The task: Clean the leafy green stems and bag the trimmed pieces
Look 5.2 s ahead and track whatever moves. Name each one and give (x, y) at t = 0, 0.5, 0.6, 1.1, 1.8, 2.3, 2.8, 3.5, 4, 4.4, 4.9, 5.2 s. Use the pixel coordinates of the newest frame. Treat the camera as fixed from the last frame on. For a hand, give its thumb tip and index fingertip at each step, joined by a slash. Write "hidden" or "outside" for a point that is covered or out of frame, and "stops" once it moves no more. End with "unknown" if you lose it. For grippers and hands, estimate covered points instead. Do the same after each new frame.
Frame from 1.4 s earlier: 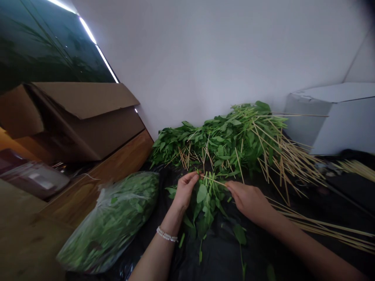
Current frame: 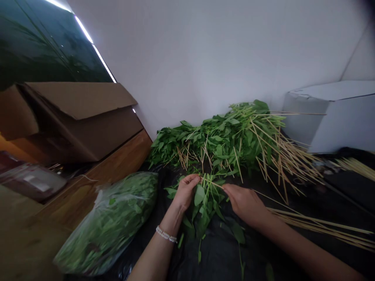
bamboo skewer with a full bunch of greens: (212, 183) (212, 183) (212, 183) (212, 188) (213, 190) (212, 185) (212, 184) (232, 157) (241, 150) (246, 145) stops
leafy green sprig: (199, 188) (200, 189) (200, 189) (203, 195) (205, 197) (202, 192) (202, 190) hidden hidden hidden hidden hidden
leafy green sprig: hidden hidden hidden hidden hidden hidden hidden hidden (195, 181) (180, 164) hidden hidden
left hand: (201, 178)/(199, 177) (203, 180)/(202, 180) (203, 179)/(202, 179) (208, 185)/(207, 184) (211, 187)/(210, 187) (204, 180)/(204, 181) (201, 177)/(202, 180) (201, 176)/(203, 174) (200, 178)/(201, 178) (187, 178)/(184, 168) (200, 174)/(204, 171) (211, 175)/(220, 174)
right hand: (229, 192)/(222, 193) (230, 193)/(222, 194) (230, 193)/(221, 194) (227, 196)/(219, 195) (226, 197)/(220, 200) (228, 194)/(220, 195) (228, 194)/(221, 194) (247, 171)/(240, 168) (253, 164)/(248, 162) (258, 161)/(252, 158) stops

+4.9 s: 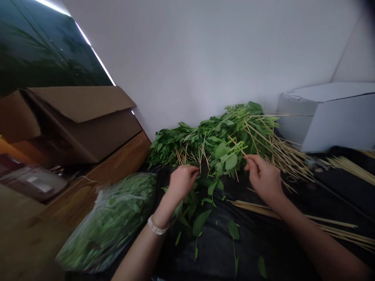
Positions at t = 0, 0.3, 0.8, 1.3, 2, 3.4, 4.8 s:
bamboo skewer with a full bunch of greens: (238, 148) (240, 147) (241, 146) (242, 145) (243, 144) (225, 159) (206, 184)
left hand: (197, 173)/(201, 171) (208, 174)/(217, 174) (212, 170)/(214, 169) (211, 180)/(215, 174) (201, 163)/(205, 162) (194, 186)/(196, 185) (194, 179)/(193, 175)
right hand: (249, 161)/(244, 159) (251, 160)/(246, 158) (252, 159)/(246, 158) (253, 158)/(247, 157) (253, 158)/(247, 157) (240, 171)/(233, 167) (221, 192)/(215, 193)

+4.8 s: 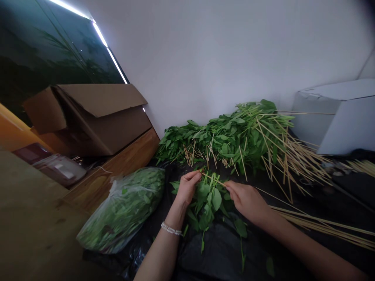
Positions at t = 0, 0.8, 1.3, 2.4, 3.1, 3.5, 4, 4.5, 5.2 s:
bamboo skewer with a full bunch of greens: (214, 180) (214, 181) (213, 180) (229, 138) (204, 118) (214, 128) stops
thin bamboo skewer: hidden hidden hidden hidden hidden hidden (275, 195) (259, 191) (234, 179)
left hand: (202, 175)/(201, 170) (204, 176)/(204, 175) (201, 174)/(201, 174) (254, 202)/(249, 198) (205, 143)/(204, 144) (212, 146)/(213, 145) (205, 171)/(206, 170) (205, 173)/(207, 174) (219, 204)/(226, 200)
right hand: (229, 189)/(223, 190) (227, 190)/(221, 192) (227, 189)/(222, 190) (236, 172)/(232, 175) (227, 185)/(221, 177) (223, 189)/(217, 180) (263, 175)/(262, 179) (265, 190)/(261, 191) (235, 182)/(230, 180)

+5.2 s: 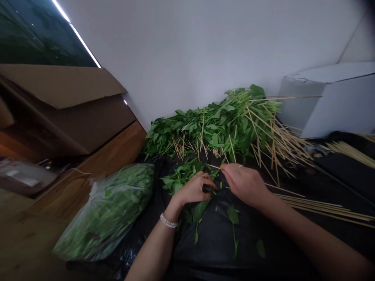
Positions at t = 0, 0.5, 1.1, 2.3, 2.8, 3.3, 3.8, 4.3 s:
green stem with narrow leaf: (208, 187) (204, 171) (208, 180) (206, 175) (209, 177) (210, 178) stops
left hand: (211, 196)/(218, 191) (205, 171)/(206, 168) (209, 173)/(206, 167) (205, 168)/(205, 164) (209, 171)/(209, 168) (209, 171)/(208, 168) (209, 170)/(208, 168) (212, 173)/(210, 171)

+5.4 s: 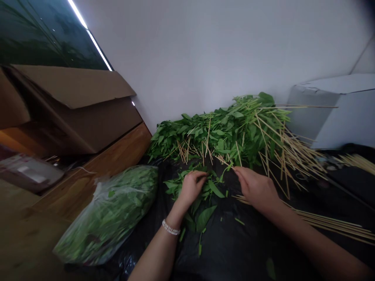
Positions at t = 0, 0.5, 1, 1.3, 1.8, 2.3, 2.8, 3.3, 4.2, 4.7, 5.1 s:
thin bamboo skewer: (234, 169) (233, 169) (227, 175) (225, 180) (226, 180) (225, 181) (224, 181) (224, 181) (224, 183) (223, 183) (236, 165)
green stem with narrow leaf: (223, 176) (222, 176) (219, 182) (217, 185) (218, 185) (218, 186) (217, 186) (217, 186) (217, 187) (218, 188) (229, 176)
small leafy green sprig: (202, 181) (204, 185) (199, 172) (203, 174) (203, 175) (204, 176) (203, 176) (203, 176) (205, 178) (212, 185) (216, 166)
left hand: (206, 178)/(210, 175) (204, 187)/(210, 183) (199, 167)/(199, 165) (205, 172)/(204, 166) (206, 173)/(204, 169) (207, 173)/(203, 170) (206, 172)/(203, 168) (205, 172)/(203, 168) (207, 174)/(206, 172) (215, 181)/(214, 179) (202, 172)/(202, 173)
right hand: (238, 174)/(233, 170) (237, 175)/(231, 171) (232, 180)/(226, 177) (231, 184)/(223, 181) (232, 184)/(222, 181) (230, 185)/(223, 184) (230, 185)/(222, 183) (230, 186)/(222, 184) (230, 187)/(221, 186) (228, 188)/(219, 187) (242, 173)/(235, 169)

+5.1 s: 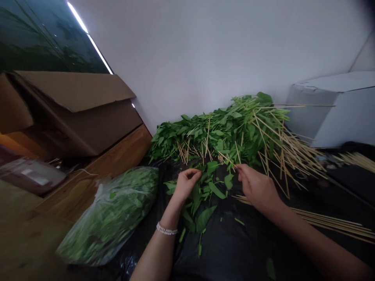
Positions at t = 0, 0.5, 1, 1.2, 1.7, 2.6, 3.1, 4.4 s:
thin bamboo skewer: (236, 165) (232, 168) (230, 171) (227, 173) (234, 166) (231, 170) (225, 174) (222, 180)
green stem with narrow leaf: (229, 176) (223, 178) (221, 180) (219, 182) (223, 176) (220, 180) (218, 184) (217, 186)
small leafy green sprig: (216, 166) (214, 169) (213, 172) (212, 176) (218, 167) (216, 170) (212, 177) (211, 184)
green sprig with pointed leaf: hidden (197, 179) (194, 163) (195, 167) (196, 169) (188, 166) (196, 170) (202, 179)
left hand: (202, 172)/(202, 173) (198, 184)/(199, 173) (199, 170)/(199, 167) (200, 172)/(200, 167) (197, 171)/(199, 169) (189, 165)/(188, 165) (194, 166)/(195, 164) (206, 172)/(206, 172)
right hand: (241, 173)/(234, 169) (238, 175)/(232, 171) (235, 176)/(228, 173) (233, 179)/(226, 176) (240, 172)/(233, 168) (237, 175)/(230, 171) (232, 181)/(224, 177) (229, 186)/(220, 184)

